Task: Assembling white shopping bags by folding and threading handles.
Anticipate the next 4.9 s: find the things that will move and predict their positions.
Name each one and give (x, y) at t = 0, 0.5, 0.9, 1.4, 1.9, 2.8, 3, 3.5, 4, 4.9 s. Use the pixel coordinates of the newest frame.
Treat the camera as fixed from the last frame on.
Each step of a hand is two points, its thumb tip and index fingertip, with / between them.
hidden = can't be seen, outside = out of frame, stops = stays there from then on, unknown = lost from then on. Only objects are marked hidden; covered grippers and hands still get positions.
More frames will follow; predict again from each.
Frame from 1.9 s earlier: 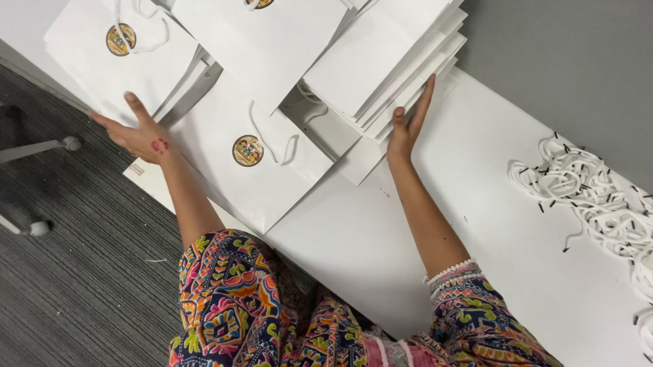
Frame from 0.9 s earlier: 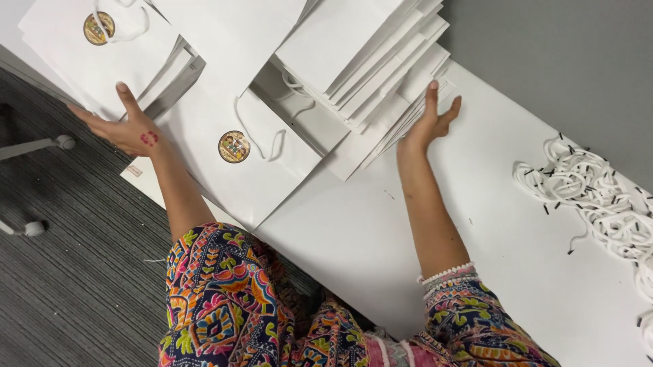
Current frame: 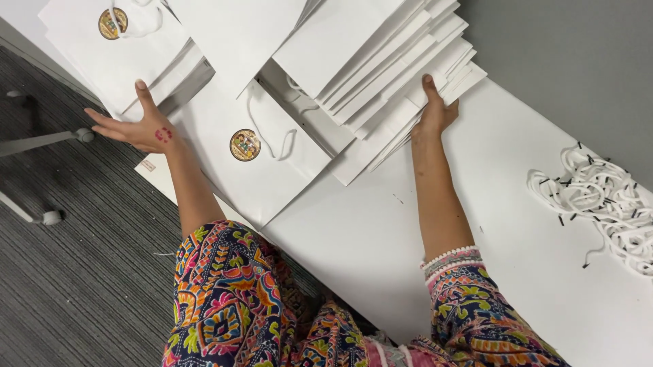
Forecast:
bunch of white paper bags: (241, 31) (241, 31) (241, 31) (230, 83) (231, 90) (261, 87) (269, 84) (320, 70) (335, 74) (342, 63)
loose stack of white paper bags: (117, 46) (107, 44) (97, 48) (90, 50) stops
left hand: (139, 79)/(83, 108) (139, 79)/(84, 103) (143, 80)/(106, 82) (183, 82)/(156, 80) (199, 87)/(171, 89) (220, 80)/(203, 91) (230, 77)/(211, 90) (272, 73)/(244, 64) (282, 81)/(279, 78) (278, 43)/(279, 52)
right hand: (424, 76)/(441, 78) (419, 70)/(438, 78) (435, 87)/(459, 95) (305, 125)/(360, 103) (279, 132)/(342, 119) (321, 122)/(328, 115) (330, 120)/(328, 113) (379, 95)/(372, 94) (419, 96)/(410, 84) (416, 83)/(408, 79)

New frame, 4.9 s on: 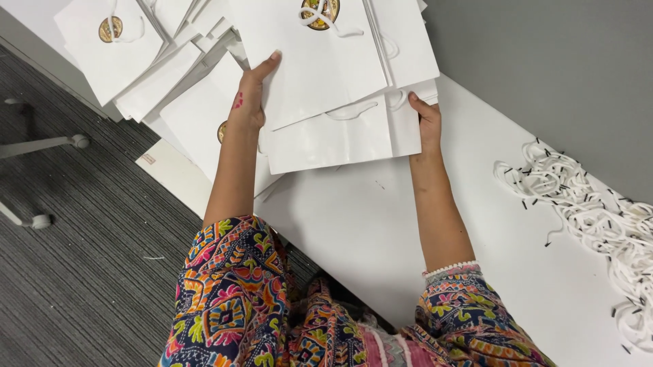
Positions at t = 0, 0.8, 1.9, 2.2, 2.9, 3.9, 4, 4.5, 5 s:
bunch of white paper bags: (337, 71) (335, 78) outside outside (176, 12) stops
small bunch of white paper bags: (204, 117) (204, 117) (204, 117) (204, 117) (245, 141) (242, 133) (235, 132) (210, 142) (222, 157)
left hand: (278, 54)/(280, 62) (280, 78)/(261, 71) unknown
right hand: (409, 91)/(402, 88) (420, 83)/(407, 80) (488, 64)/(461, 54) (468, 77)/(446, 65) (357, 136)/(356, 133) (295, 156)/(300, 143) (294, 154)/(297, 141) (274, 164)/(274, 146) (279, 170)/(309, 132)

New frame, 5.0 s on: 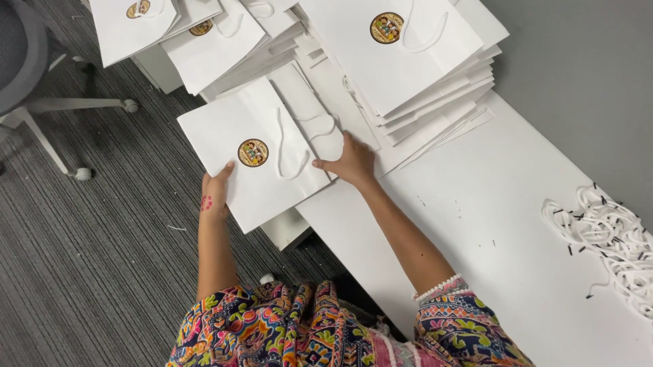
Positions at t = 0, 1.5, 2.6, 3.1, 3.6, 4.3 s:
small bunch of white paper bags: (265, 146) (221, 40) hidden hidden hidden hidden
left hand: (231, 163)/(222, 167) (182, 66)/(165, 46) unknown
right hand: (314, 164)/(350, 128) (345, 146)/(338, 149) (346, 157)/(344, 150) (443, 195)/(436, 186) (599, 298)/(602, 290) outside

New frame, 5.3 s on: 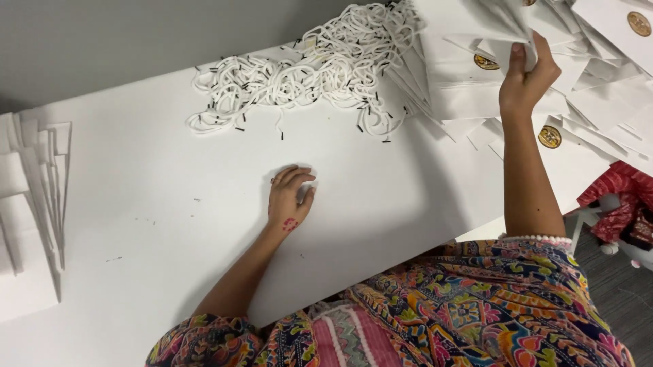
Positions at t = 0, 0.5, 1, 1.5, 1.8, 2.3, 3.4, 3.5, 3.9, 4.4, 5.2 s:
white paper bag with round logo: (510, 18) (347, 75) (270, 173) (281, 213) (290, 222) (277, 192) (278, 194) (278, 192) stops
white cord handle: hidden hidden hidden hidden hidden hidden (262, 108) (271, 113) (340, 49) (293, 179) (312, 190)
left hand: (311, 189)/(311, 180) (230, 160)/(245, 154) (205, 171)/(205, 160) (229, 193)/(230, 174) (237, 194)/(236, 169) (227, 172)/(219, 160) (251, 188)/(231, 175) (252, 188)/(232, 175) (254, 186)/(235, 173) (245, 189)/(235, 170) (242, 186)/(236, 173)
right hand: (519, 50)/(519, 30) (393, 113)/(392, 107) (345, 160)/(320, 158) (303, 213)/(273, 196) (298, 216)/(271, 205) (282, 178)/(287, 155) (258, 122)/(265, 120) (268, 114)/(273, 112) (350, 25)/(351, 5) (263, 151)/(262, 147) (251, 176)/(255, 176)

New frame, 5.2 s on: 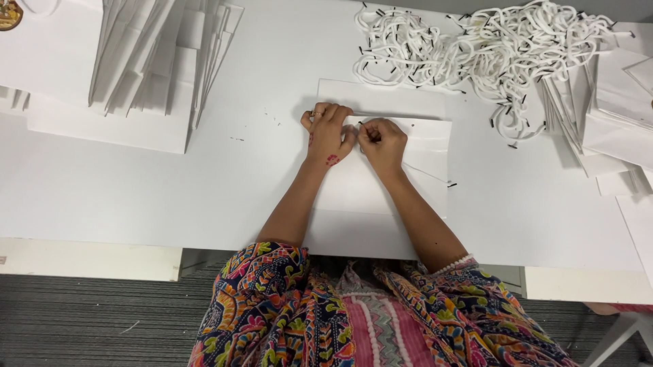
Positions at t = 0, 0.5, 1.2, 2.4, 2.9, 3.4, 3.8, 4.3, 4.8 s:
white cord handle: (413, 168) (411, 168) (416, 169) (371, 163) (380, 156) (395, 165) (399, 170) (397, 168) (408, 155)
left hand: (348, 132)/(351, 117) (348, 133)/(351, 119) (366, 131)/(350, 126) (351, 122)/(349, 123) (343, 130)/(358, 110) (380, 137)/(362, 144) (405, 151)/(394, 109) (401, 143)/(393, 112) (403, 145)/(394, 114)
right hand: (362, 127)/(367, 128) (359, 125)/(363, 124) (370, 120)/(371, 117) (360, 138)/(365, 136) (364, 143)/(366, 142) (425, 163)/(444, 166) (420, 162)/(422, 161) (414, 183)/(422, 177) (450, 149)/(444, 146)

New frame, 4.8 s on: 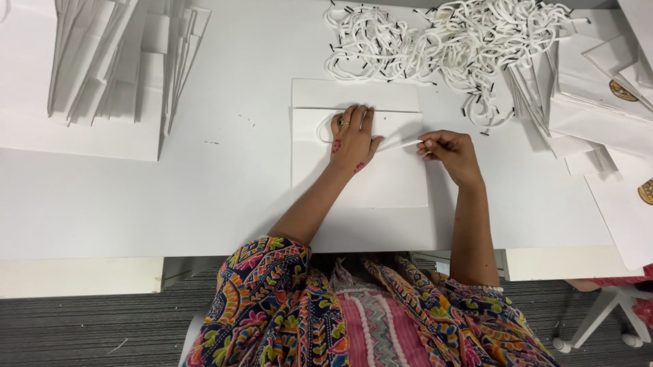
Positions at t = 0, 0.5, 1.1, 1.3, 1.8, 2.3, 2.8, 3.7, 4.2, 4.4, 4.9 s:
white cord handle: (388, 149) (387, 151) (387, 151) (386, 148) (386, 145) (389, 145) (387, 134) (387, 133) (377, 150) (381, 153) (361, 150)
left hand: (381, 139)/(371, 109) (383, 140)/(370, 111) (382, 140)/(371, 110) (381, 141)/(371, 111) (381, 142)/(371, 111) (383, 144)/(377, 115) (381, 144)/(376, 128) (380, 144)/(375, 129) (378, 143)/(374, 127) (381, 142)/(374, 126) (352, 147)/(329, 107)
right hand: (427, 141)/(421, 138) (429, 146)/(421, 142) (419, 134)/(411, 137) (426, 122)/(424, 120) (403, 122)/(406, 117) (391, 124)/(394, 124) (384, 130)/(395, 132) (382, 133)/(400, 123) (386, 140)/(392, 141) (392, 148)/(398, 145) (383, 137)/(393, 131)

